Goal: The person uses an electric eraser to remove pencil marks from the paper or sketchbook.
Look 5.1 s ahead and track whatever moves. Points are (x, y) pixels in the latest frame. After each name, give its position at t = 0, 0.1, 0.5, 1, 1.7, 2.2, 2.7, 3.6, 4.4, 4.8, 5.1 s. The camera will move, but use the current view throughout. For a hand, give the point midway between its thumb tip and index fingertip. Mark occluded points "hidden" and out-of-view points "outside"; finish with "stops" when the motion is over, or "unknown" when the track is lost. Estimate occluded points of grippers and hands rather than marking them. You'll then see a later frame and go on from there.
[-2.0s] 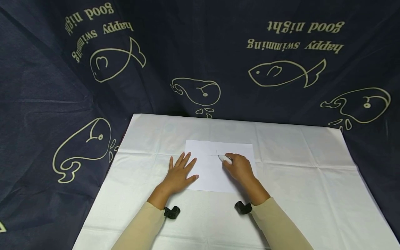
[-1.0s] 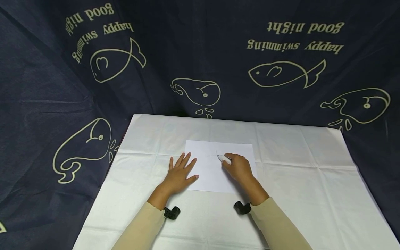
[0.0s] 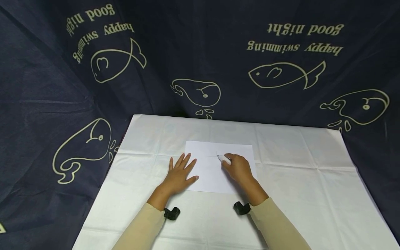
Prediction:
white electric eraser: (224, 159) (225, 159) (223, 159) (221, 159) (223, 159) (222, 159) (222, 159) (221, 159) (218, 160) stops
right hand: (228, 159) (228, 159) (227, 159) (226, 159) (227, 159) (226, 159) (225, 159) (224, 159) (222, 159) stops

